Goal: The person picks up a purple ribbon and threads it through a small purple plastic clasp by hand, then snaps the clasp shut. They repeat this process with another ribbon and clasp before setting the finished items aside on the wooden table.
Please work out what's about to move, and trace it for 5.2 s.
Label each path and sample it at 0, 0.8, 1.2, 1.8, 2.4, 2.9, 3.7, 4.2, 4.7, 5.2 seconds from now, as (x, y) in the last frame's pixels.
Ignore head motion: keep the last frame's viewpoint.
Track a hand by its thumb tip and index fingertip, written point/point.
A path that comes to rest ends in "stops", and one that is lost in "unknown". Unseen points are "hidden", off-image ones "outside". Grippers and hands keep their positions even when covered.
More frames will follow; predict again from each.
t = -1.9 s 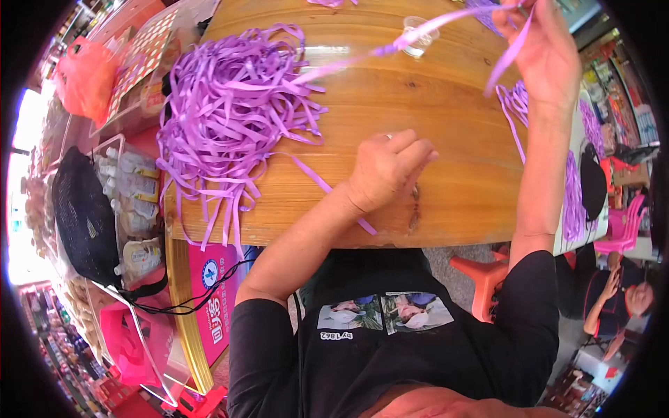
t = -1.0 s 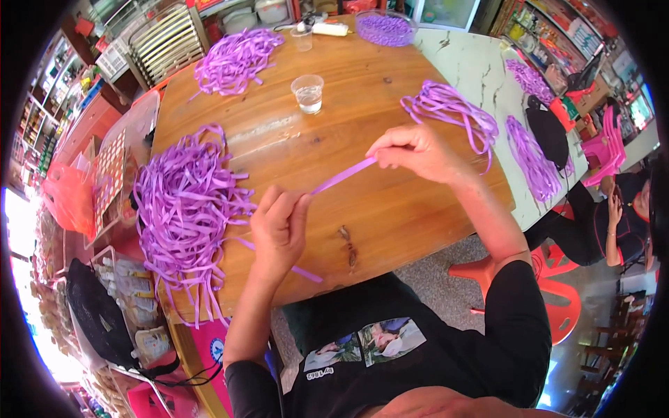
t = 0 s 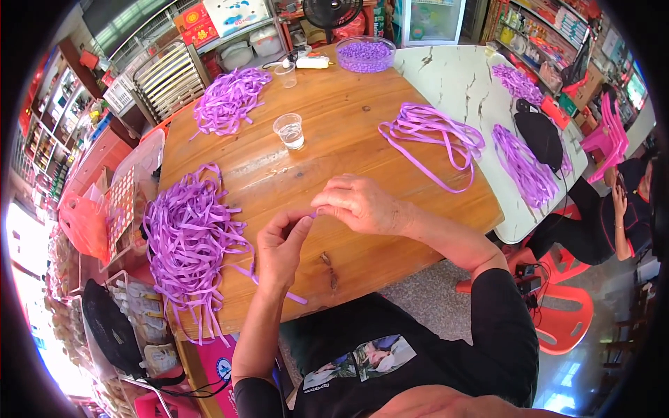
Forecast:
purple ribbon with small clasp: (315, 213) (330, 197) (320, 204) (315, 188) (309, 189) (313, 195) (316, 199) (320, 200) (318, 197) (312, 194)
left hand: (310, 220)/(310, 213) (320, 208)/(321, 202) (319, 206)/(320, 209) (308, 192)/(307, 191) (315, 198)/(314, 195) (312, 200)/(314, 197) (318, 201)/(318, 204) (322, 205)/(320, 203) (311, 201)/(313, 195) (308, 199)/(311, 195)
right hand: (324, 211)/(319, 204) (342, 189)/(334, 184) (340, 201)/(324, 197) (332, 191)/(321, 189) (324, 197)/(312, 188) (324, 204)/(314, 193) (328, 199)/(324, 184) (329, 196)/(329, 198) (329, 197)/(329, 196) (327, 200)/(319, 193)

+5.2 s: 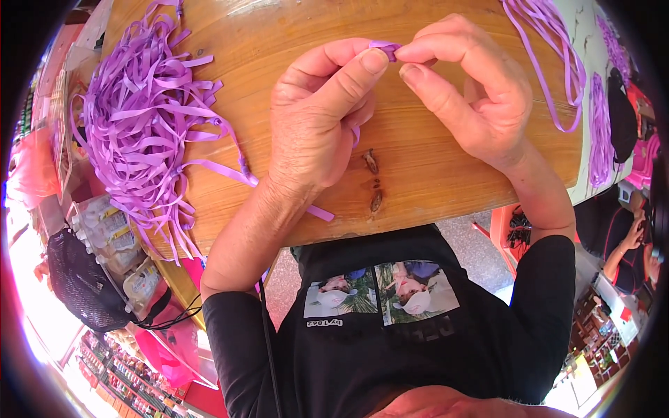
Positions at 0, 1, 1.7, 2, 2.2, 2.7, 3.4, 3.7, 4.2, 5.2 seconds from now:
purple ribbon with small clasp: (385, 48) (392, 56) (392, 54) (398, 60) (394, 55) (396, 58) (405, 68) (371, 72) (283, 53) (242, 59)
left hand: (372, 58)/(379, 50) (371, 61)/(390, 64) (384, 60)/(391, 57) (385, 70)/(394, 61) unknown
right hand: (414, 71)/(408, 54) (427, 73)/(428, 55) (424, 65)/(419, 48) (427, 79)/(429, 67) (430, 92)/(428, 81) (440, 75)/(431, 56) (440, 68)/(439, 59) (417, 77)/(398, 44) (458, 11)/outside outside

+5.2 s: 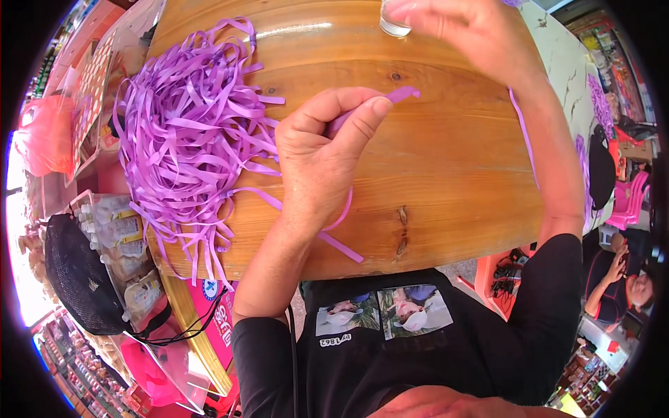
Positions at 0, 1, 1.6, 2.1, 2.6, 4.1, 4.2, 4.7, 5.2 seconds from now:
purple ribbon with small clasp: (343, 120) (392, 96) (379, 117) (391, 112) (405, 117) (385, 178) (385, 179) (384, 182) (380, 180)
left hand: (382, 105)/(380, 99) (385, 110)/(382, 97) (402, 116)/(395, 105) (394, 117)/(394, 111) (405, 119)/(404, 112) (384, 109)/(400, 105) (385, 109)/(401, 107) (393, 113)/(402, 111) (396, 114)/(402, 106)
right hand: (435, 31)/(420, 21) (413, 122)/(396, 109) (410, 115)/(408, 99) (416, 121)/(403, 98) (433, 119)/(440, 115) (428, 115)/(424, 93) (427, 115)/(422, 95) (427, 121)/(424, 109) (419, 112)/(414, 95)

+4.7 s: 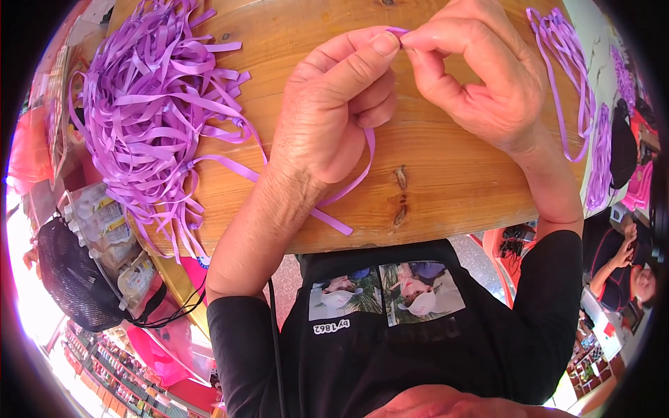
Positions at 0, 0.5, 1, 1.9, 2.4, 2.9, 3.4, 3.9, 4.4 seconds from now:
purple ribbon with small clasp: (370, 140) (366, 137) (362, 144) (365, 139) (358, 154) (354, 155) (339, 155) (342, 152) (380, 162)
left hand: (382, 42)/(396, 39) (385, 42)/(395, 32) (397, 45)/(394, 33) (378, 34)/(397, 27) (401, 50)/(400, 37) (384, 41)/(387, 37) (373, 43)/(367, 29) (349, 26)/(354, 23) outside
right hand: (434, 52)/(428, 31) (421, 40)/(413, 17) (429, 45)/(417, 25) (443, 54)/(435, 27) (443, 26)/(439, 26) (437, 33)/outside (445, 43)/(442, 24) (417, 39)/(404, 10) (412, 175)/(374, 197)

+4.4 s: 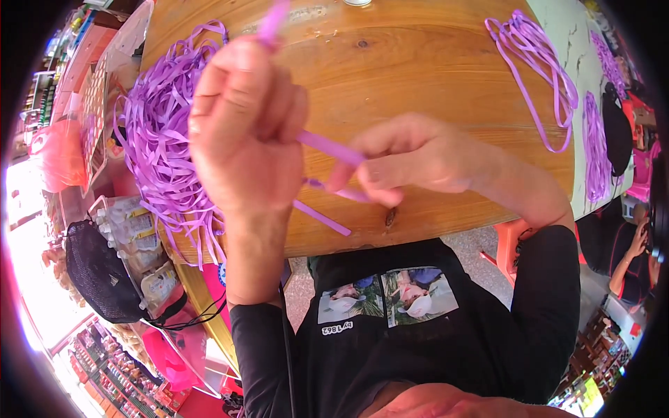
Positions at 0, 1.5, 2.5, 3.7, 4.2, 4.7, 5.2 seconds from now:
purple ribbon with small clasp: (332, 149) (346, 128) (333, 111) (314, 132) (334, 125) (330, 121) (326, 139)
left hand: (241, 56)/(266, 49) (364, 63)/(367, 66) (292, 33)/(300, 35) (306, 41)/(309, 39) (322, 43)/(320, 36) (318, 45)/(321, 41) (331, 53)/(333, 54)
right hand: (364, 162)/(349, 188) (427, 52)/(411, 32) outside (347, 52)/(327, 44) (343, 38)/(321, 27) (341, 36)/(318, 20) (367, 47)/(332, 24)

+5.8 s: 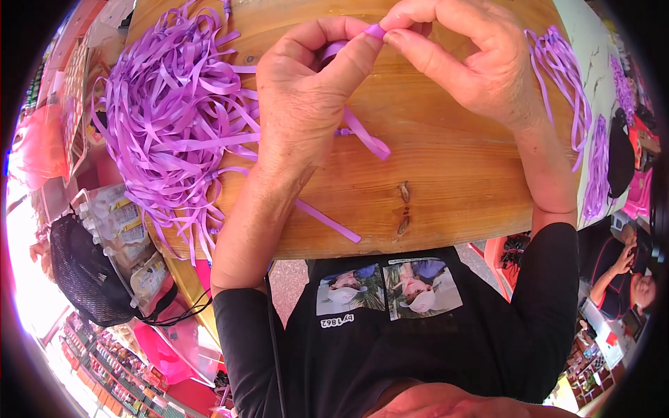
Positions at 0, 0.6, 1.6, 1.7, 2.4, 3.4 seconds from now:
purple ribbon with small clasp: (371, 141) (388, 135) (387, 131) (384, 133) (378, 136) (370, 136)
left hand: (374, 37)/(371, 35) (360, 34)/(375, 31) (378, 44)/(390, 32) (369, 42)/(385, 31) (367, 39)/(379, 30) (371, 33)/(377, 34)
right hand: (410, 38)/(409, 24) (401, 28)/(393, 30) (424, 50)/(422, 45) (426, 58)/(423, 50) (420, 36)/(415, 20) (403, 56)/outside

